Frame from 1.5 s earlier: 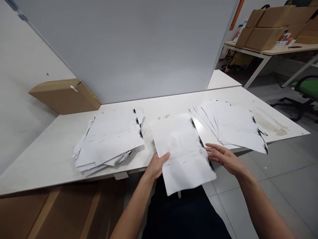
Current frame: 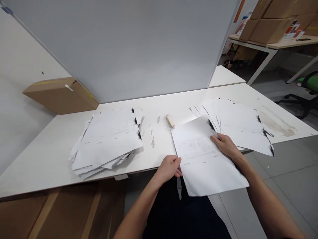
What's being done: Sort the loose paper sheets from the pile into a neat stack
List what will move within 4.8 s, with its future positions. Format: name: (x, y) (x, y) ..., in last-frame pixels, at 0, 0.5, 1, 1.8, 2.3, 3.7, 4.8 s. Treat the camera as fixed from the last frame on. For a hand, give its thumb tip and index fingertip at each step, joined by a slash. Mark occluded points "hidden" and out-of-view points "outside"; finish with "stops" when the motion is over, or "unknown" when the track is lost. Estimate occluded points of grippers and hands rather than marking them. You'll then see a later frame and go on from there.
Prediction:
white sheets with faint print and black edge smudges: (205, 156) (204, 152) (207, 152) (244, 126) (241, 128) stops
white sheet with faint print and black edge smudges: (109, 137) (109, 137) (109, 137) (109, 137) (112, 136) (174, 144) (176, 144)
left hand: (183, 157)/(182, 167) (166, 133)/(171, 123) (174, 126)/(173, 122) (167, 136)/(164, 129) (138, 148)/(138, 146) (120, 153)/(122, 153) (127, 151)/(122, 152)
right hand: (211, 137)/(216, 143) (209, 135)/(217, 140) (214, 133)/(220, 139) (255, 117)/(266, 114) (170, 146)/(166, 143) (189, 145)/(191, 148) (189, 145)/(191, 147)

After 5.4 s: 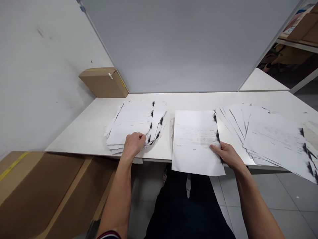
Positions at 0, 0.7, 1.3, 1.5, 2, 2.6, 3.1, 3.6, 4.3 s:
white sheet with faint print and black edge smudges: (197, 141) (208, 146) hidden hidden hidden hidden hidden hidden hidden
white sheet with faint print and black edge smudges: (132, 123) (177, 129) (201, 143) (200, 138) (210, 121) (210, 106) (212, 135) (201, 130) (218, 131)
left hand: (145, 137)/(146, 142) (199, 152)/(194, 156) (182, 136)/(174, 131) (175, 132)/(173, 130) (182, 126)/(181, 124) (176, 120)/(176, 117) (175, 132)/(175, 130) (174, 136)/(173, 132) (178, 134)/(179, 132)
right hand: (211, 146)/(211, 149) (214, 146)/(213, 150) (215, 151)/(211, 149) (216, 151)/(212, 146) (223, 135)/(222, 129) (226, 133)/(223, 130) (250, 136)/(244, 133) (225, 142)/(224, 146) (272, 136)/(299, 101)

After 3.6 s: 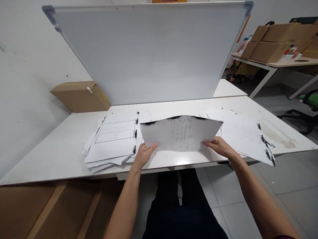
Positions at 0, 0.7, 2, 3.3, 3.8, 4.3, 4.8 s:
white sheet with faint print and black edge smudges: (180, 134) (191, 133) (200, 164) (239, 133) (235, 134) stops
white sheet with a printed rectangular border: (114, 134) (114, 134) (114, 134) (114, 134) (114, 134) (113, 134) (119, 137)
left hand: (158, 143)/(158, 140) (160, 141)/(162, 139) (162, 140)/(167, 133) (164, 142)/(166, 134) (133, 153)/(131, 149) (132, 152)/(131, 151) (140, 145)/(140, 149)
right hand: (203, 142)/(204, 146) (228, 132)/(237, 105) (211, 155)/(218, 161) (249, 129)/(261, 129) (208, 137)/(209, 130) (170, 153)/(167, 148) (163, 150)/(161, 148)

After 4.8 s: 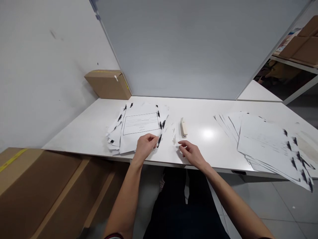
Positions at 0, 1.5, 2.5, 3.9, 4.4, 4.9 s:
white sheet with a printed rectangular border: (141, 126) (174, 126) (205, 137) (208, 137) stops
white sheet with a printed rectangular border: hidden (138, 128) (145, 128) (140, 128) (141, 127) (151, 122)
left hand: (158, 137)/(158, 141) (161, 160)/(161, 165) (162, 143)/(163, 145) (157, 140)/(157, 145) (159, 141)/(158, 146) (167, 150)/(167, 152)
right hand: (180, 147)/(178, 144) (191, 137)/(195, 143) (221, 143)/(226, 150) (159, 143)/(156, 139) (159, 141)/(156, 140) (173, 133)/(172, 137)

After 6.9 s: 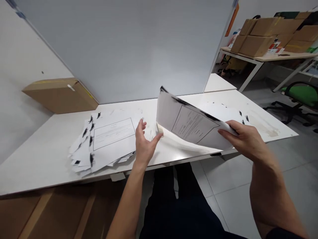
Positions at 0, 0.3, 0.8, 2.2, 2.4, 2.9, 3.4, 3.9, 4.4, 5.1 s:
white sheet with a printed rectangular border: (191, 123) (185, 133) (183, 133) (195, 162) (195, 164) (193, 165) (192, 166) (190, 162) (192, 159) (229, 126)
left hand: (162, 134)/(144, 119) (154, 132)/(152, 129) (155, 139)/(155, 135) (165, 158)/(165, 168) (174, 169)/(173, 180) (174, 170)/(172, 185) (160, 149)/(161, 154) (156, 139)/(160, 130) (156, 140)/(160, 130) (162, 145)/(164, 137)
right hand: (220, 132)/(222, 133) (216, 135)/(217, 135) (211, 133)/(216, 134) (209, 158)/(209, 162) (210, 162)/(207, 164) (210, 162)/(205, 159) (208, 160)/(203, 157) (205, 157)/(201, 155) (209, 154)/(205, 151) (240, 128)/(247, 129)

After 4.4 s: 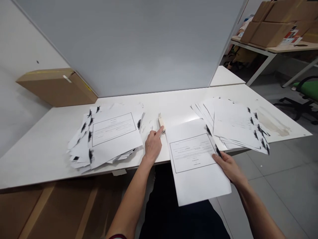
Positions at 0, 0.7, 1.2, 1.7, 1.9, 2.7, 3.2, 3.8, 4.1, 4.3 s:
white sheet with a printed rectangular border: (196, 159) (236, 124) stops
white sheets with a printed border and smudged left edge: (114, 132) (114, 132) (113, 130) (117, 131) (159, 136) (163, 137) (160, 141) (164, 150) (159, 144) (159, 146)
left hand: (157, 137)/(162, 127) (164, 143)/(166, 135) (131, 149)/(130, 145) (131, 146)/(133, 146) (172, 162)/(174, 164) (183, 144)/(178, 145) (179, 143)/(177, 146) (167, 147)/(169, 139) (177, 147)/(174, 152) (175, 146)/(172, 152)
right hand: (214, 154)/(210, 150) (249, 126)/(257, 128) (195, 136)/(194, 131) (175, 143)/(173, 143) (179, 138)/(174, 143) (174, 162)/(172, 141) (179, 150)/(174, 139) (184, 148)/(187, 155) (176, 155)/(177, 157) (179, 154)/(173, 153)

